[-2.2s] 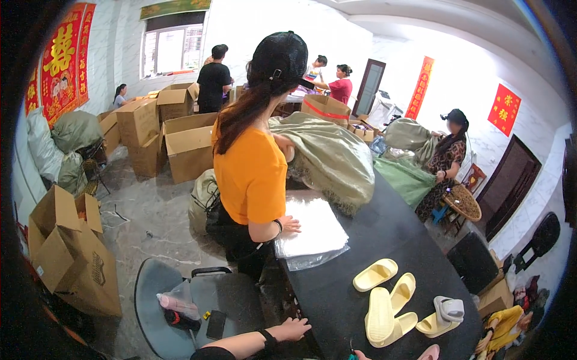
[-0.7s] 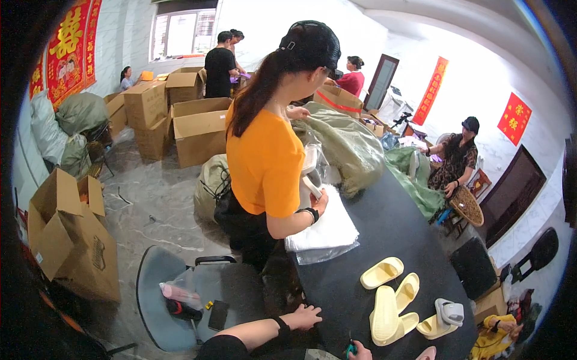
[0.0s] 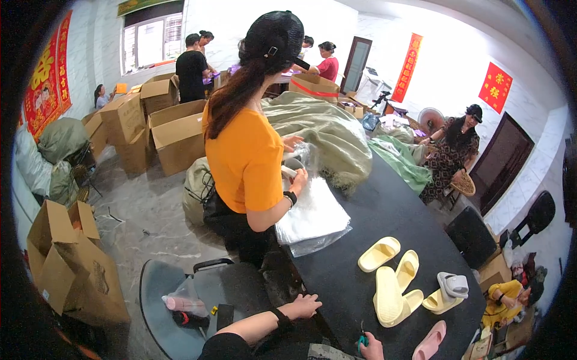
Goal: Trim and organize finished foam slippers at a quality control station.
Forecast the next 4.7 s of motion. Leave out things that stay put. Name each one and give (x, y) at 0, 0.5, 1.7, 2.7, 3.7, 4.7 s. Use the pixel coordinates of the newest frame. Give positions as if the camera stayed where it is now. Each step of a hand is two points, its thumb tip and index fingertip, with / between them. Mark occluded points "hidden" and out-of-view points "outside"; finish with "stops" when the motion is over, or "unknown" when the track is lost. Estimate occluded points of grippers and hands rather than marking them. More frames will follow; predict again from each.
teal-handled scissors: (362, 337) (362, 339) (360, 337) (360, 336) (382, 349) (392, 345)
left hand: (313, 313)/(319, 305) (315, 311)/(318, 306) (317, 308)/(321, 303) (317, 307)/(319, 302) (264, 278)/(294, 253) (396, 316)/(414, 293)
right hand: (362, 340)/(365, 332) (360, 341)/(364, 334) (359, 338)/(363, 330) (358, 339)/(362, 330) (379, 349)/(388, 340) (389, 343)/(396, 337)

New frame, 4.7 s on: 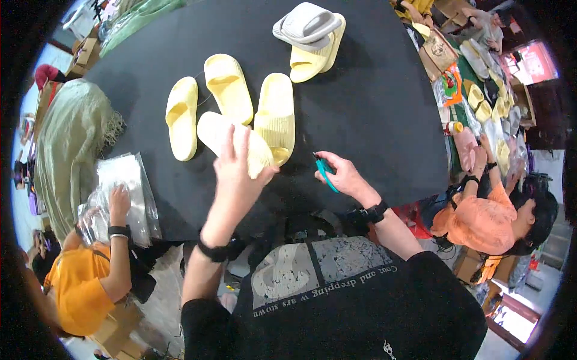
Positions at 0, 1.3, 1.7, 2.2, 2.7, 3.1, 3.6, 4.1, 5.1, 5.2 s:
teal-handled scissors: (324, 169) (283, 186) (290, 178) (318, 177) (316, 172) (315, 173) (316, 174) (328, 156) (312, 130) (308, 127)
yellow foam slipper: (234, 144) (222, 167) (209, 167) (209, 167) (209, 167) (209, 167) (209, 167) (209, 167) (216, 166) (217, 168)
left hand: (269, 169)/(246, 128) (238, 210)/(211, 186) (210, 202)/(192, 183) (243, 148)/(230, 139) (236, 137)/(235, 134) (228, 177)/(228, 175) (234, 246)/(234, 244) (241, 250)/(240, 247) (238, 203)/(218, 194) (237, 202)/(217, 194)
right hand: (317, 174)/(318, 155) (274, 190)/(271, 181) (284, 184)/(279, 172) (310, 181)/(307, 169) (310, 176)/(307, 165) (310, 177)/(308, 165) (309, 178)/(306, 164) (324, 160)/(322, 146) (308, 137)/(311, 117) (305, 134)/(308, 114)

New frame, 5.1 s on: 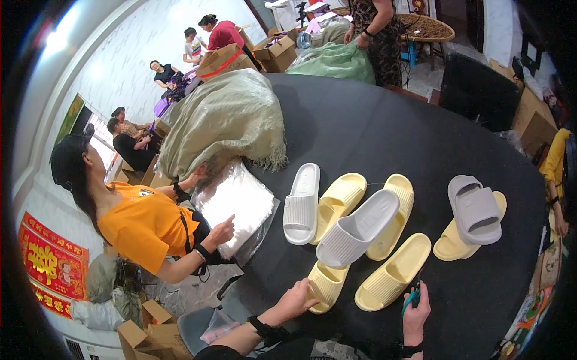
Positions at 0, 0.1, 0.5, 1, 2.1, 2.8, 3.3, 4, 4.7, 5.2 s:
teal-handled scissors: (414, 293) (413, 290) (404, 283) (396, 304) (403, 328) (451, 359) outside (442, 357) (430, 348) (377, 340)
yellow foam slipper: (327, 282) (327, 282) (326, 281) (328, 284) (355, 298) (388, 312) (370, 304) (419, 292) (475, 294) (476, 293)
yellow foam slipper: (393, 272) (393, 272) (393, 272) (393, 272) (391, 303) (435, 332) (406, 346) (420, 339) (456, 326) (453, 329)
light grey foam slipper: (301, 204) (301, 204) (301, 204) (301, 204) (301, 204) (301, 204) (301, 204) (301, 204) (312, 249) (334, 296)
light grey foam slipper: (357, 229) (357, 229) (357, 229) (357, 229) (357, 229) (357, 229) (357, 229) (356, 230) (377, 257) (380, 280)
left hand: (318, 301)/(310, 283) (317, 299)/(309, 281) (320, 295)/(309, 279) (324, 294)/(317, 271) (354, 301)/(359, 296) (362, 317)/(368, 314) (337, 296)/(337, 289) (369, 265)/(373, 260) (356, 281)/(356, 277) (357, 309)/(358, 306)
right hand: (407, 297)/(421, 283) (406, 295)/(421, 281) (401, 285)/(411, 271) (393, 307)/(401, 292) (395, 331)/(413, 320) (444, 359)/(464, 351) outside/(447, 347) (434, 357)/(450, 345) (426, 344)/(438, 333) (368, 343)/(378, 330)

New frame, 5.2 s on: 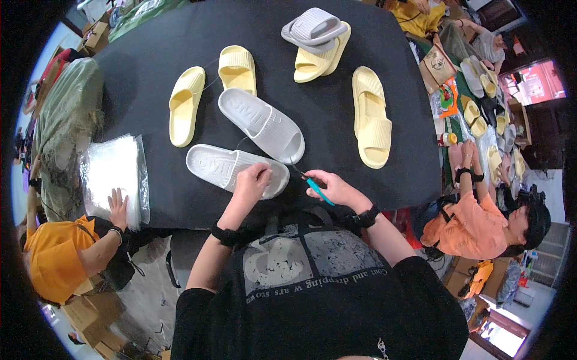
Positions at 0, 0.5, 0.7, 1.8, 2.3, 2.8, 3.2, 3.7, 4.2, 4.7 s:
teal-handled scissors: (313, 185) (303, 186) (303, 185) (307, 161) (314, 148) (308, 147) (312, 146) (335, 142) (347, 143) (363, 135)
light grey foam slipper: (234, 170) (235, 171) (235, 171) (238, 169) (237, 170) (236, 170) (242, 161) (249, 163) (249, 160) (260, 161)
light grey foam slipper: (262, 126) (262, 126) (262, 126) (262, 126) (262, 126) (260, 122) (263, 125) (289, 133) (298, 127) (311, 120)
left hand: (267, 171)/(267, 170) (266, 171)/(267, 172) (266, 171)/(267, 172) (220, 253)/(219, 249) (242, 191)/(234, 174) (261, 148)/(256, 134) (275, 148)/(271, 146) (263, 169)/(259, 157) (259, 173)/(262, 164) (255, 178)/(257, 167)
right hand: (306, 192)/(305, 178) (294, 192)/(291, 185) (293, 189)/(290, 183) (299, 166)/(297, 152) (303, 151)/(306, 138) (299, 148)/(302, 137) (305, 145)/(308, 134) (328, 140)/(332, 131) (340, 138)/(343, 129) (357, 128)/(361, 119)

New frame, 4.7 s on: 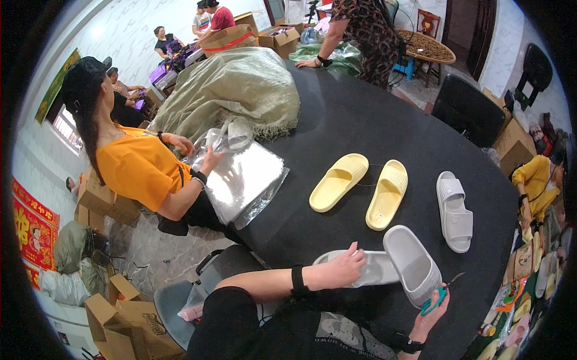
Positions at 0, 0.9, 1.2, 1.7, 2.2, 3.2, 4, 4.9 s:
teal-handled scissors: (436, 297) (422, 292) (411, 293) (431, 302) (445, 324) (375, 301) (373, 285) (389, 296)
yellow foam slipper: (339, 182) (339, 182) (339, 182) (339, 182) (338, 176) (356, 227) (353, 213) (353, 213)
light grey foam slipper: (361, 268) (349, 258) (349, 258) (382, 254) (458, 248) (454, 252) stops
light grey foam slipper: (414, 265) (394, 285) (388, 283) (412, 289) (452, 293) stops
left hand: (348, 276)/(354, 270) (332, 248)/(324, 238) (333, 244)/(325, 239) (348, 242)/(348, 231) (359, 192)/(361, 176) (363, 267)/(367, 265) (355, 265)/(359, 261) (272, 291)/(278, 290)
right hand: (437, 291)/(444, 284) (416, 292)/(424, 282) (404, 289)/(415, 278) (427, 296)/(435, 291) (444, 318)/(450, 317) (364, 305)/(372, 290) (367, 285)/(368, 277) (383, 294)/(388, 286)

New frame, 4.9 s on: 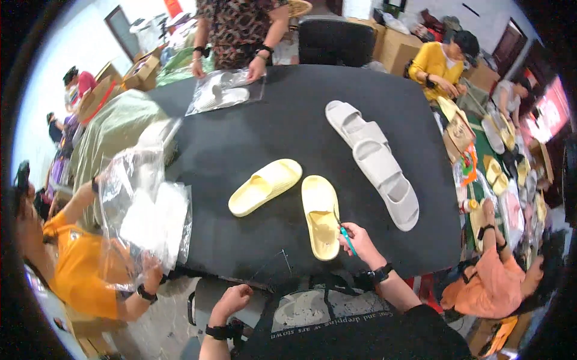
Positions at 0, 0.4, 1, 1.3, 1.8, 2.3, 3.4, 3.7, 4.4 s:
teal-handled scissors: (345, 236) (348, 234) (348, 231) (360, 218) (335, 187) (349, 206) (363, 227) (357, 234) (378, 221)
yellow foam slipper: (265, 186) (265, 186) (264, 182) (273, 184) (300, 209) (303, 224) (284, 214) (285, 210) (328, 173)
yellow foam slipper: (321, 217) (321, 217) (321, 217) (321, 217) (326, 218) (336, 234) (332, 224) (326, 226) (354, 202)
left hand: (246, 296)/(251, 291) (244, 304)/(246, 300) (257, 211)/(252, 198) (258, 190)/(251, 183) (289, 220)/(284, 215) (291, 235)/(285, 232) (297, 238)/(295, 228) (302, 235)/(299, 225) (268, 196)/(264, 192)
right hand: (337, 237)/(339, 228) (341, 236)/(342, 226) (343, 234)/(343, 225) (353, 222)/(357, 211) (333, 193)/(335, 175) (345, 213)/(344, 196) (355, 224)/(359, 217) (349, 229)/(346, 222) (377, 211)/(373, 208)

